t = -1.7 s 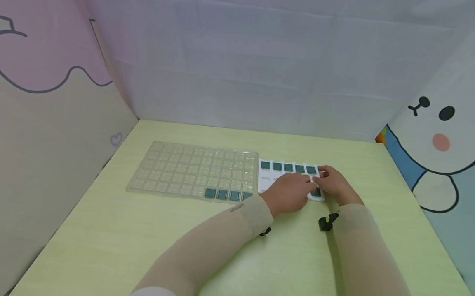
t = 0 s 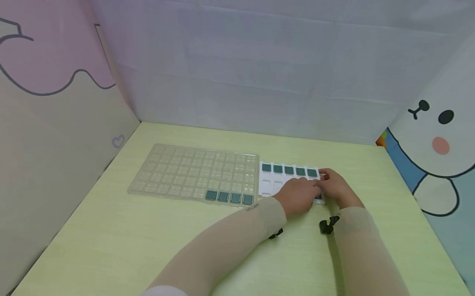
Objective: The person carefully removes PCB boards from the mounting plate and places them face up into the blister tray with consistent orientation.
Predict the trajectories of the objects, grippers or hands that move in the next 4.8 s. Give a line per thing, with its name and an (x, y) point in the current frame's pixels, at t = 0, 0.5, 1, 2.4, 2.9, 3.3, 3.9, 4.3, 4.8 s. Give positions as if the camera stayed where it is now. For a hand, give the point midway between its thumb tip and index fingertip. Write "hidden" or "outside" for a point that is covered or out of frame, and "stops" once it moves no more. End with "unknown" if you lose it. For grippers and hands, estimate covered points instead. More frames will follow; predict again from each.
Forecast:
small green square PCB: (318, 197) (318, 197) hidden (319, 196) (317, 196) (314, 196) (309, 197) (305, 200) (298, 200)
left hand: (313, 197) (316, 196) (317, 195) (315, 195) (312, 196) (310, 195) (304, 198) (302, 200) (296, 200)

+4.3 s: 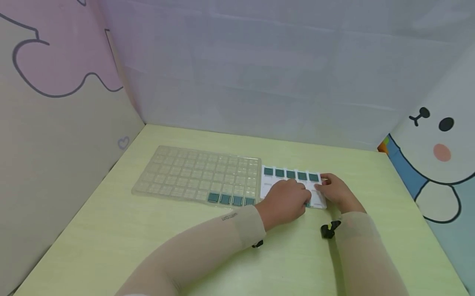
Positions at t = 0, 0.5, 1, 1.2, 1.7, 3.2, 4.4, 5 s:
small green square PCB: (307, 203) (300, 203) (295, 202) (292, 203) (282, 204) (242, 198) (212, 193) (204, 192)
left hand: (304, 204) (297, 204) (292, 204) (290, 204) (278, 206) (239, 197) (210, 194) (203, 194)

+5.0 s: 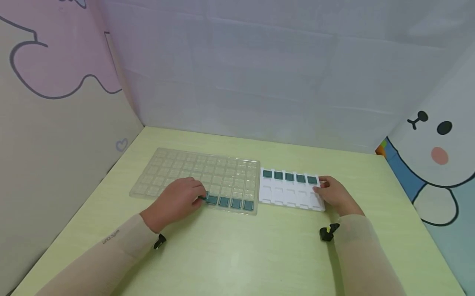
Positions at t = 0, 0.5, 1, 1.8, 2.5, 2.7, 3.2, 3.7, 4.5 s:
left hand: (202, 201) (199, 201) (199, 202) (199, 202) (197, 200) (196, 195) (197, 190) (205, 188) (226, 172)

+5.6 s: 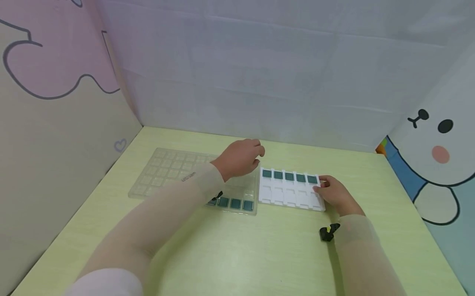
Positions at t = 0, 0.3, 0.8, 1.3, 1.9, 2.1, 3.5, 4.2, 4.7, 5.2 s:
left hand: (258, 161) (265, 162) (271, 163) (270, 166) (270, 174) (268, 175) (268, 174) (263, 172) (260, 176) (255, 180)

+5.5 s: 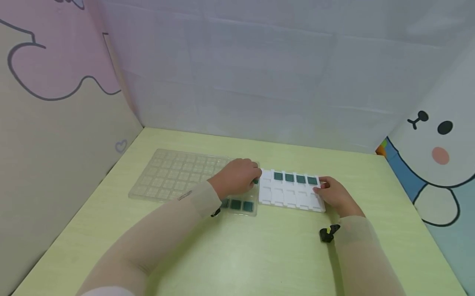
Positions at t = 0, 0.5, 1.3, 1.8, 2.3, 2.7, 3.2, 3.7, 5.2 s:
small green square PCB: (255, 181) (253, 186) (251, 190) (249, 190) (249, 192) (249, 192) (249, 194) stops
left hand: (252, 183) (250, 187) (248, 193) (247, 193) (249, 194) (249, 195) (248, 196) (248, 197) (255, 193)

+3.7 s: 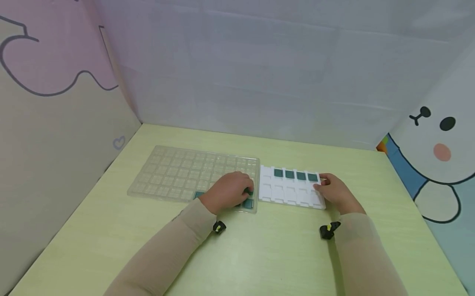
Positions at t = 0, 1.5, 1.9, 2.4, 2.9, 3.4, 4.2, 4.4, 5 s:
left hand: (248, 194) (256, 191) (260, 190) (265, 188) (269, 185) (276, 184) (283, 175) stops

